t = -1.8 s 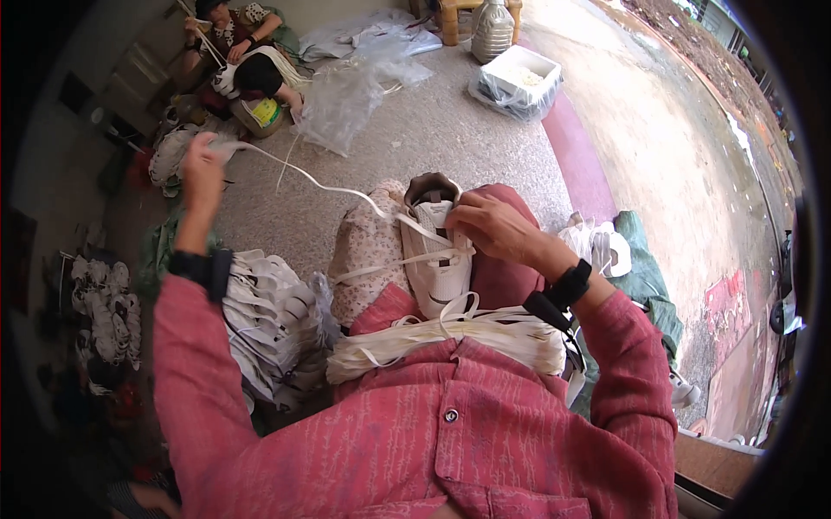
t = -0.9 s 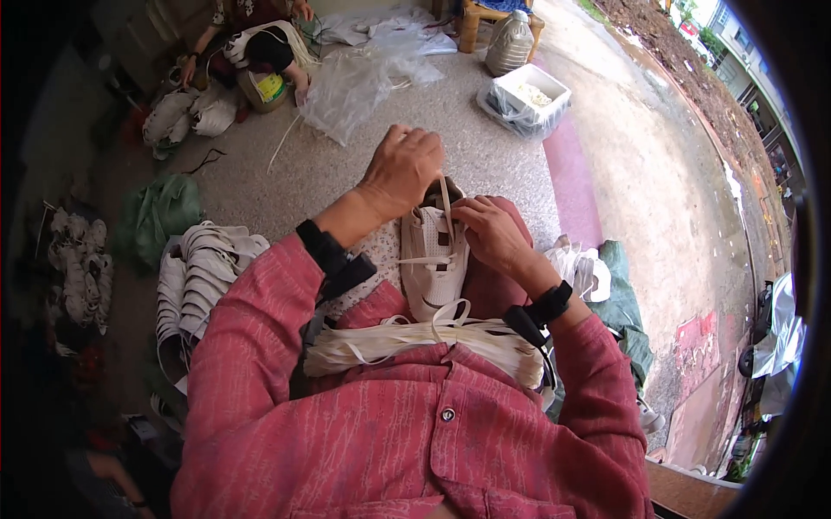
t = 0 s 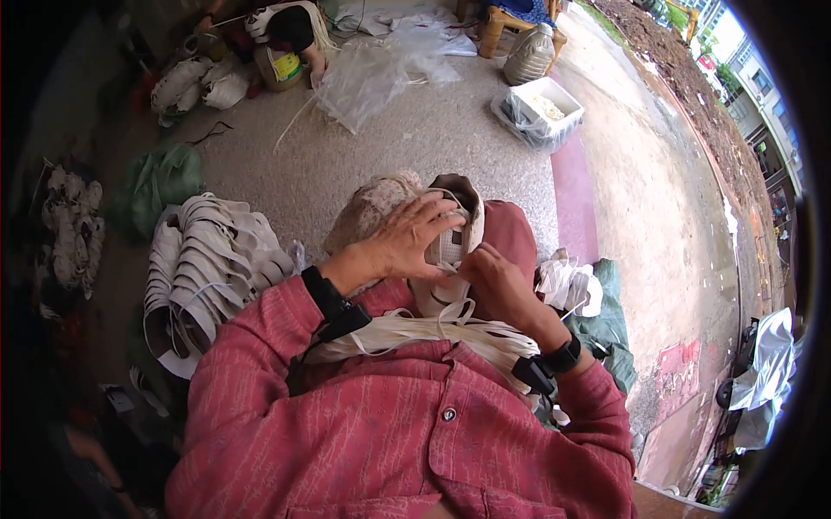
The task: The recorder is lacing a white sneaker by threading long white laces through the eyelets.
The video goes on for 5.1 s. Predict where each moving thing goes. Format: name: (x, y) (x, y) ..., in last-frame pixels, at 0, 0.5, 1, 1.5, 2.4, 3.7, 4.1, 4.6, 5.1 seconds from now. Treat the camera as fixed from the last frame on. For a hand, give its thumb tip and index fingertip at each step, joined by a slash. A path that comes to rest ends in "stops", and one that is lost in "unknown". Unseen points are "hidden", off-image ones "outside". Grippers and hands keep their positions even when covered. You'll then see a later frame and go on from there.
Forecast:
white flat shoelace: (451, 267) (448, 262) (448, 261) (448, 261) (412, 231) (437, 245) (434, 256) (437, 259) (444, 253)
left hand: (442, 276)/(461, 221) (458, 226)/(468, 209) (456, 234)/(459, 219) (464, 235)/(463, 226) (330, 184)/(349, 189) (427, 246)/(420, 244) (425, 259)/(414, 260) (428, 257)/(417, 259) (432, 248)/(444, 220)
right hand: (471, 276)/(466, 267) (477, 270)/(471, 259) (474, 266)/(485, 259) (478, 270)/(487, 265) (465, 233)/(473, 226) (456, 270)/(457, 261) (457, 270)/(456, 262) (458, 270)/(456, 263) (456, 258)/(454, 250)

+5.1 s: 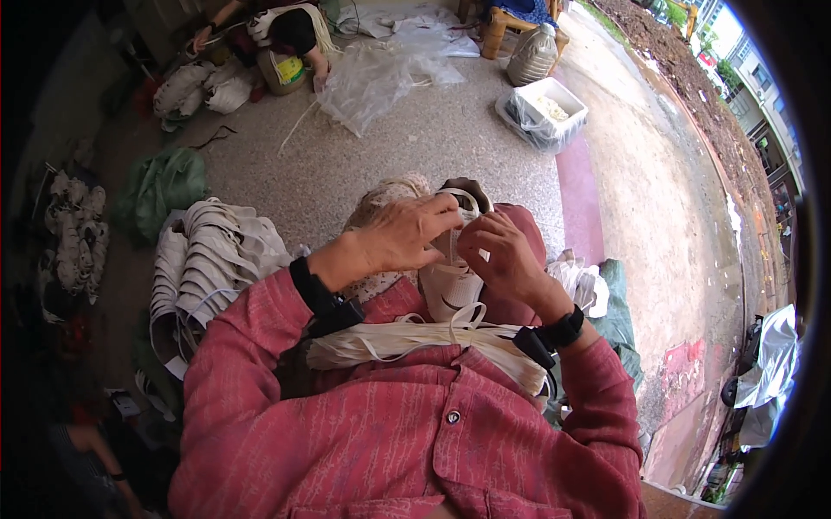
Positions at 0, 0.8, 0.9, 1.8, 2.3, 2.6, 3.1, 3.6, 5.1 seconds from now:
white flat shoelace: (454, 257) (467, 231) (476, 226) (535, 239) (556, 232) (580, 222) (395, 222) (358, 233) (648, 266)
left hand: (442, 252)/(454, 225) (447, 273)/(442, 256) (448, 275)/(443, 259) (453, 266)/(451, 262) (471, 231)/(485, 217) (537, 247)/(537, 246) (231, 128)/(258, 139) (149, 193)/(154, 191) (442, 273)/(444, 259)
right hand: (467, 262)/(465, 254) (509, 210)/(503, 209) (530, 193)/(523, 192) (690, 207)/(692, 203) (716, 203)/(713, 188) (762, 153)/(758, 126) (488, 208)/(485, 203) (470, 206)/(468, 210) (712, 162)/(663, 129)

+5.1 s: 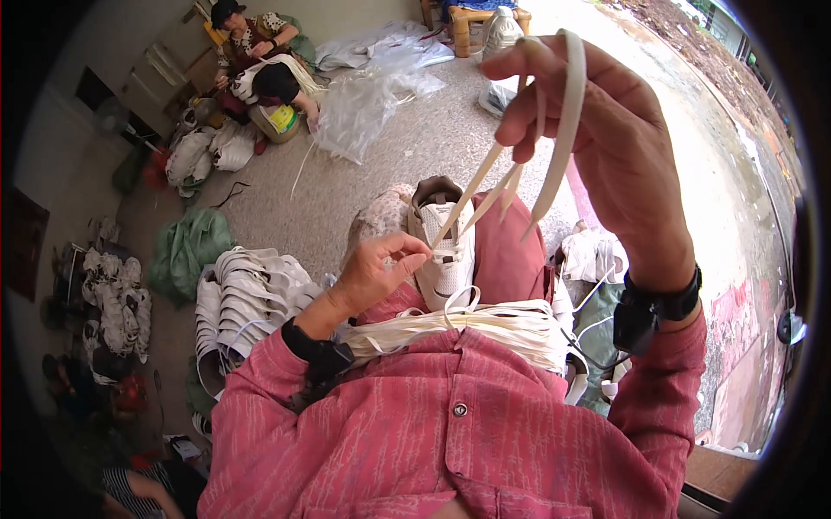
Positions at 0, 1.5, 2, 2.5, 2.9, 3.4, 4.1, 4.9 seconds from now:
white flat shoelace: (491, 188) (442, 242) (442, 242) (442, 242) (451, 242) (447, 239) (451, 238) (457, 244)
left hand: (423, 265)/(425, 253) (432, 200)/(431, 190) (432, 209)/(439, 191) (439, 211)/(448, 194) (417, 228)/(408, 228) (424, 280)/(417, 279) (381, 229)/(378, 215) (457, 238)/(458, 231)
right hand: (568, 55)/(504, 57) (546, 188)/(539, 188) (471, 199)/(470, 196) (470, 198)/(467, 205) (498, 220)/(494, 230) (489, 217)/(487, 225) (540, 226)/(540, 226) (479, 237)/(483, 239)

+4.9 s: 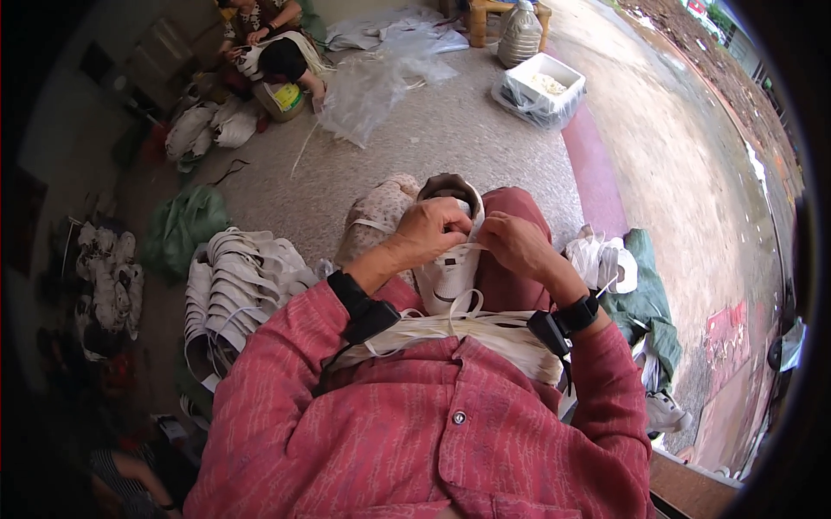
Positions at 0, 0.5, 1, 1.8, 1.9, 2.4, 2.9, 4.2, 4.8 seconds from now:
white flat shoelace: (462, 247) (459, 252) (478, 250) (437, 240) (441, 240) (453, 240) (454, 241) (412, 236) (380, 248)
left hand: (462, 237)/(463, 230) (465, 242)/(467, 234) (465, 237)/(462, 231) (374, 233)/(372, 220) (386, 230)/(388, 219) (441, 222)/(441, 205) (442, 222)/(440, 208) (384, 225)/(407, 220) (211, 241)/(222, 236)
right hand: (485, 238)/(488, 240) (480, 240)/(477, 224) (471, 241)/(479, 227) (501, 229)/(498, 216) (512, 228)/(510, 230) (484, 248)/(482, 259) (503, 240)/(489, 232) (461, 226)/(466, 222) (516, 253)/(517, 251)

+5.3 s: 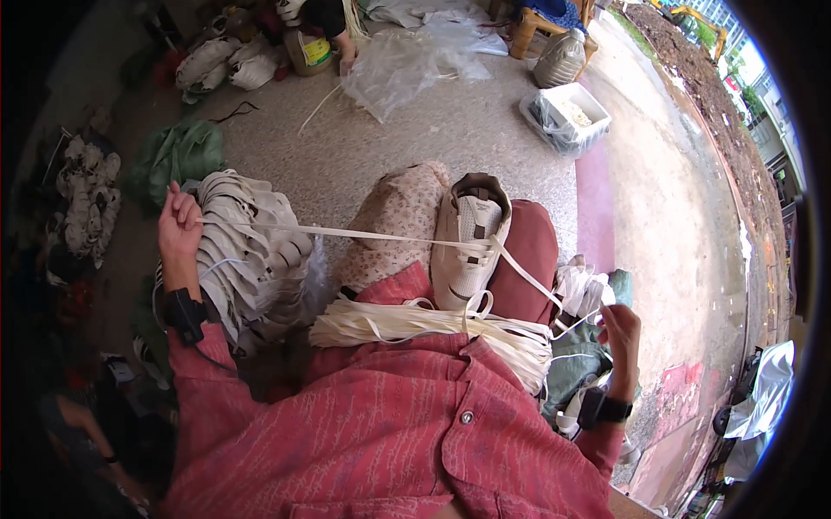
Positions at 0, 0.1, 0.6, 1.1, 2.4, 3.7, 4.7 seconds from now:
white flat shoelace: (435, 241) (432, 241) (455, 248) (462, 249) (494, 241) (524, 223) (455, 228)
left hand: (169, 189)/(175, 184) (176, 175)/(188, 171) (441, 235)/(434, 239) (448, 242)/(440, 244) (462, 257)/(458, 236) (472, 240)/(475, 226) (125, 151)/(125, 149)
right hand: (606, 308)/(602, 313) (580, 287)/(576, 291) (466, 258)/(465, 247) (464, 260)/(461, 247) (532, 185)/(528, 180) (727, 191)/(722, 174) (578, 256)/(556, 262)

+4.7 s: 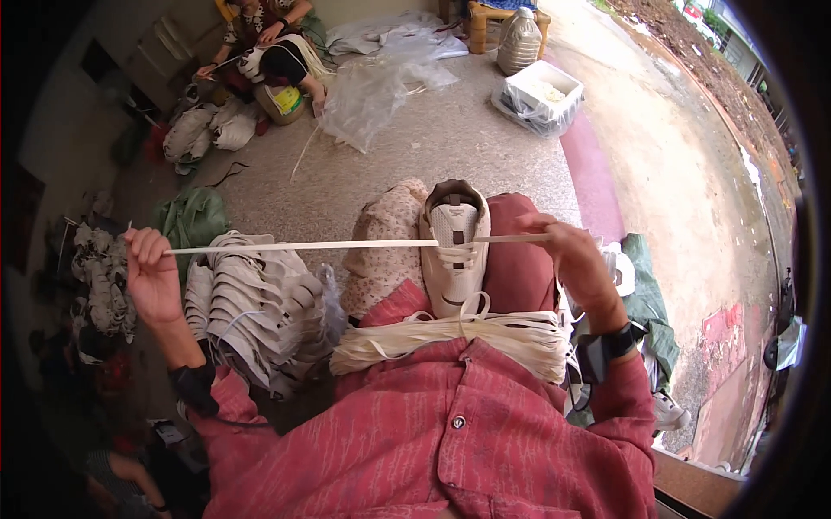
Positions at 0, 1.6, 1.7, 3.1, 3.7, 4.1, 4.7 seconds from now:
white flat shoelace: (415, 243) (476, 246) (476, 247) (456, 254) (519, 230) (495, 238) (472, 243)
left hand: (129, 238)/(129, 236) (451, 240)/(450, 238) (451, 239)/(451, 237) (456, 245)/(477, 214) (469, 218)/(471, 215) (454, 248)/(468, 222) (456, 249)/(467, 215)
right hand: (558, 235)/(539, 247) (527, 257)/(524, 261) (516, 259)/(513, 262) (487, 245)/(489, 235) (685, 185)/(679, 188) (572, 224)/(572, 207) (482, 247)/(485, 241)

